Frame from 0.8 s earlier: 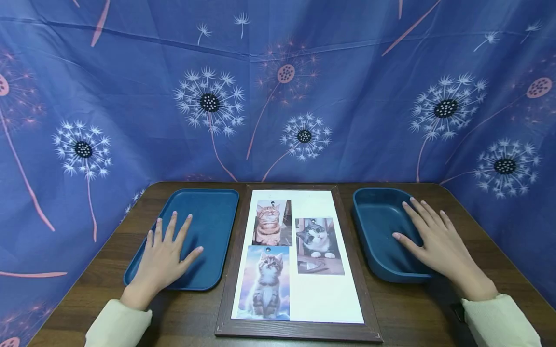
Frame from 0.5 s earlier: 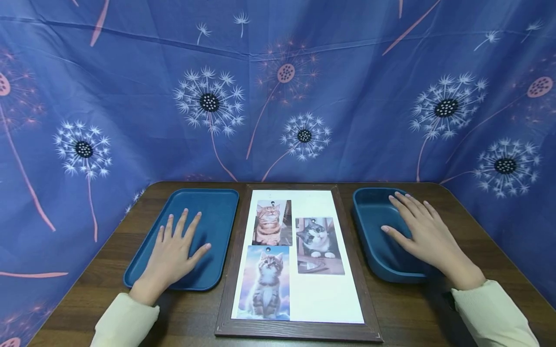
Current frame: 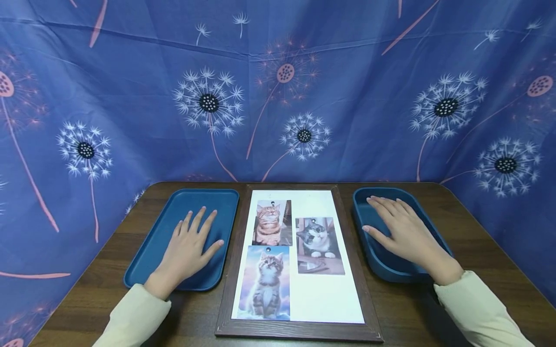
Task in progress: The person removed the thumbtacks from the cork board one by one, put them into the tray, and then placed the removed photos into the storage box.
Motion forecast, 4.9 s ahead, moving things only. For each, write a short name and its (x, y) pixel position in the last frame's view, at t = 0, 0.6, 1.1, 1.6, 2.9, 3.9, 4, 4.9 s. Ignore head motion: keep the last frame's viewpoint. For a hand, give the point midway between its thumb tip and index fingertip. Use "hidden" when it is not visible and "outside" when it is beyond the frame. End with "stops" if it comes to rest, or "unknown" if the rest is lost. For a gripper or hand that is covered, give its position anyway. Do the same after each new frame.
left hand: (223, 229) (244, 230) (259, 231) (271, 228) (304, 224) (320, 221) stops
right hand: (374, 216) (351, 227) (337, 239) (330, 249) (330, 259) stops

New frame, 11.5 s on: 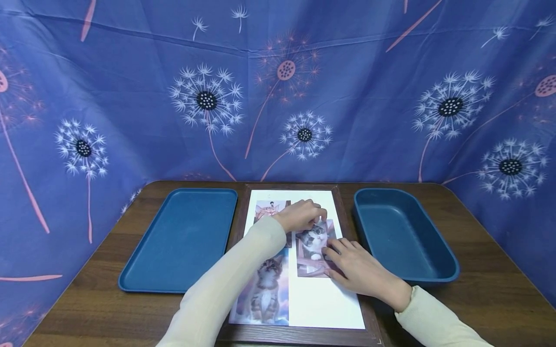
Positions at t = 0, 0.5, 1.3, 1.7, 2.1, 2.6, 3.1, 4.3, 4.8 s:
left hand: (325, 222) (325, 222) (324, 221) (323, 222) (323, 221) (323, 220) (322, 220) (317, 219) (310, 220)

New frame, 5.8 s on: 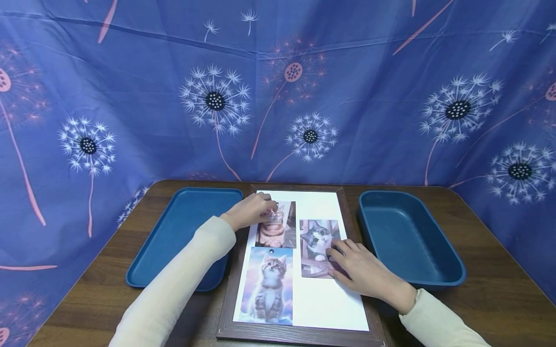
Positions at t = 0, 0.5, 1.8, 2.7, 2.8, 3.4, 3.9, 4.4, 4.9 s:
small dark thumbtack: (272, 213) (246, 211) (226, 217) hidden hidden hidden hidden (225, 217) (225, 217)
left hand: (278, 216) (252, 212) (232, 218) (240, 214) (244, 213) (263, 215) (283, 221) (299, 224) (310, 227)

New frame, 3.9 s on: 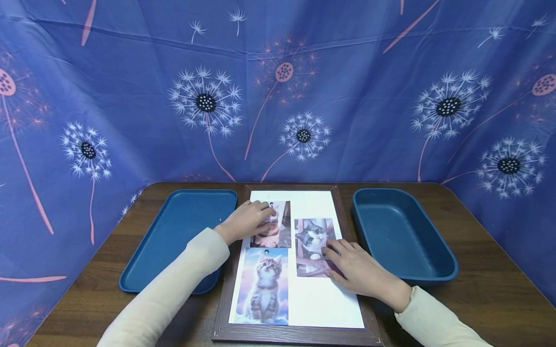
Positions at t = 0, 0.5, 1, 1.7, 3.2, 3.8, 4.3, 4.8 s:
left hand: (278, 222) (294, 225) (305, 228) (308, 231) stops
right hand: (330, 264) (330, 264) (329, 263) (329, 264) (339, 243) (364, 226) (390, 223) (415, 221)

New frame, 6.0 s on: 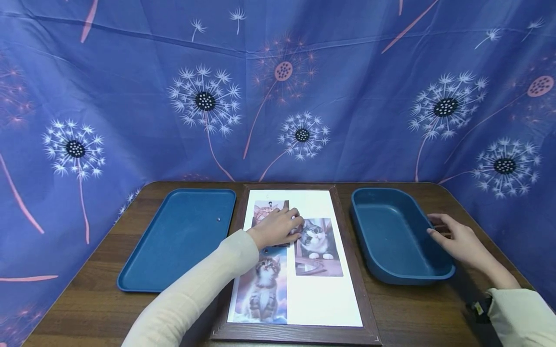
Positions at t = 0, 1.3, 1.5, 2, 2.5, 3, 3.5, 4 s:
left hand: (308, 232) (309, 229) (309, 226) (309, 227) (309, 226) (310, 220) (310, 215) (310, 211)

